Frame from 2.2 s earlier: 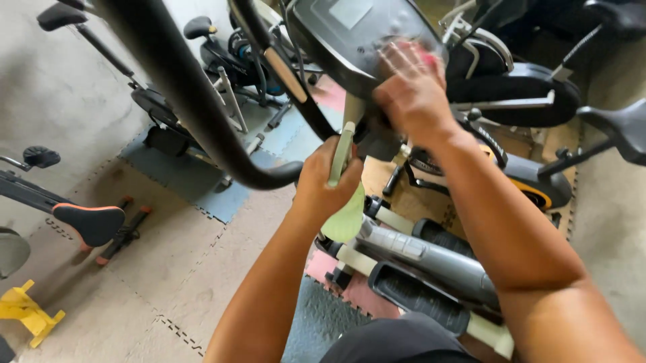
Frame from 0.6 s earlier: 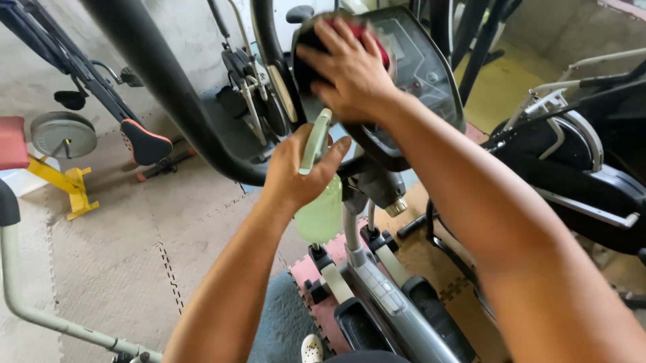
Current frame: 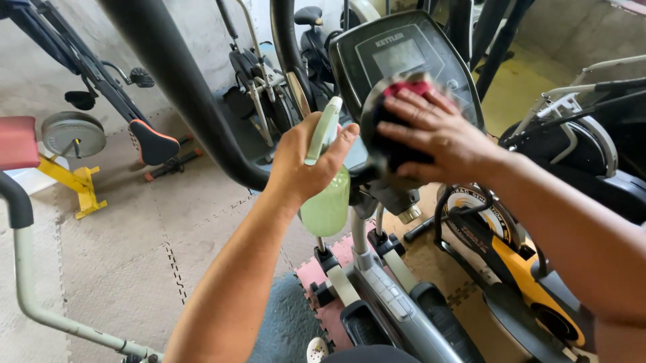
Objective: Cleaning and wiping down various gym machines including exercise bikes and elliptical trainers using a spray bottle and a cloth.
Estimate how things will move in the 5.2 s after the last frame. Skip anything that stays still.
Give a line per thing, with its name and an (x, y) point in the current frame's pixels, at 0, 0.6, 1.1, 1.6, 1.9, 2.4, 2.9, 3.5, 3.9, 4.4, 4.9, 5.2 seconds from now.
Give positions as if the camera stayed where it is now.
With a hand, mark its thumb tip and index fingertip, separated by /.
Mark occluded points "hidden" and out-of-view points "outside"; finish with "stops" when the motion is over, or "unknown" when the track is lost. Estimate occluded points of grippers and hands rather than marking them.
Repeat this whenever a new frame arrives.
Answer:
light green spray bottle: (325, 184) (341, 175) (340, 173) (335, 183) (336, 185) (330, 188) (347, 201) (370, 202) (363, 204) (349, 240) (361, 264) (351, 265)
red, navy and grey cleaning cloth: (406, 119) (390, 18) (413, 99) (406, 111) (402, 120) (363, 41) (413, 136) (440, 94) (425, 28) (437, 148) (391, 186) (399, 197)
left hand: (354, 131)/(339, 137) (372, 117)/(354, 127) (371, 113)/(354, 123) (363, 121)/(343, 137) (364, 122)/(350, 132) (352, 125)/(339, 133) (379, 141)/(365, 145) (406, 147)/(387, 153) (390, 149)/(372, 159) (375, 194)/(360, 197) (383, 225)/(373, 225) (372, 225)/(363, 225)
right hand: (396, 165)/(377, 123) (357, 35)/outside (381, 128)/(386, 80) unknown

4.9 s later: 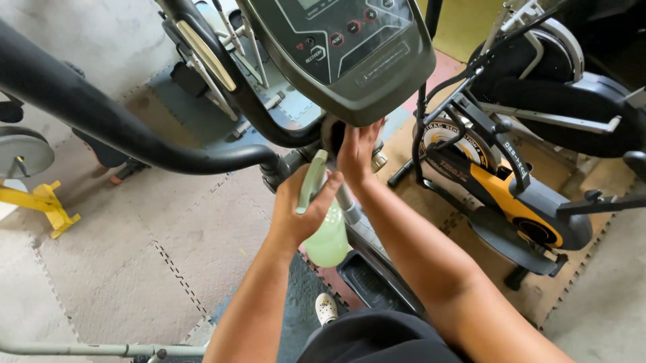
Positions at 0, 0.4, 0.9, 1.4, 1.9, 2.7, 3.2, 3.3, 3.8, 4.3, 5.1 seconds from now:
light green spray bottle: (323, 222) (314, 225) (298, 236) (293, 223) (279, 224) (350, 264) (444, 350) outside (464, 362) (454, 330) (470, 342)
red, navy and grey cleaning cloth: (348, 133) (358, 142) (362, 143) (354, 139) (361, 149) (408, 288) outside outside (528, 345) (483, 306) (534, 360)
left hand: (337, 177)/(329, 178) (326, 179)/(320, 180) (313, 190)/(307, 194) (309, 182)/(306, 187) (300, 190)/(296, 192) (377, 257)/(364, 242) (467, 346)/(456, 328) (476, 359)/(467, 341) (479, 360)/(473, 346) (466, 329)/(461, 318) (488, 341)/(475, 334)
right hand: (356, 117)/(363, 96) (334, 148)/(356, 119) (365, 144)/(371, 125) (371, 118)/(379, 105) (349, 166)/(356, 138) (412, 282)/(411, 276) outside outside (507, 347)/(514, 341) (465, 296)/(475, 294) (527, 349)/(532, 348)

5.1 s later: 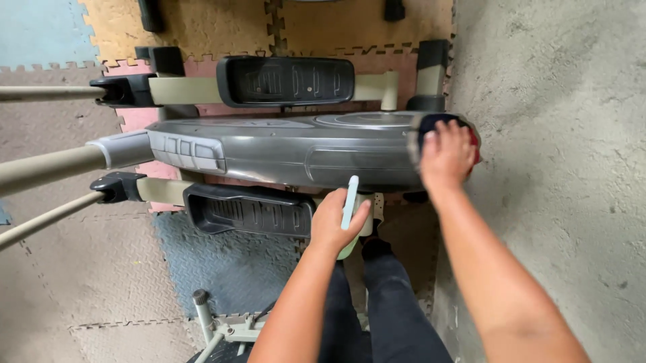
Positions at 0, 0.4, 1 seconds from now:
light green spray bottle: (347, 224) (306, 246) (293, 259)
red, navy and grey cleaning cloth: (444, 141) (310, 154) (324, 177)
left hand: (366, 203)/(350, 201) (317, 227)/(306, 215) (303, 241)/(293, 229)
right hand: (428, 136)/(436, 124) (305, 179)/(293, 154) (329, 205)/(305, 191)

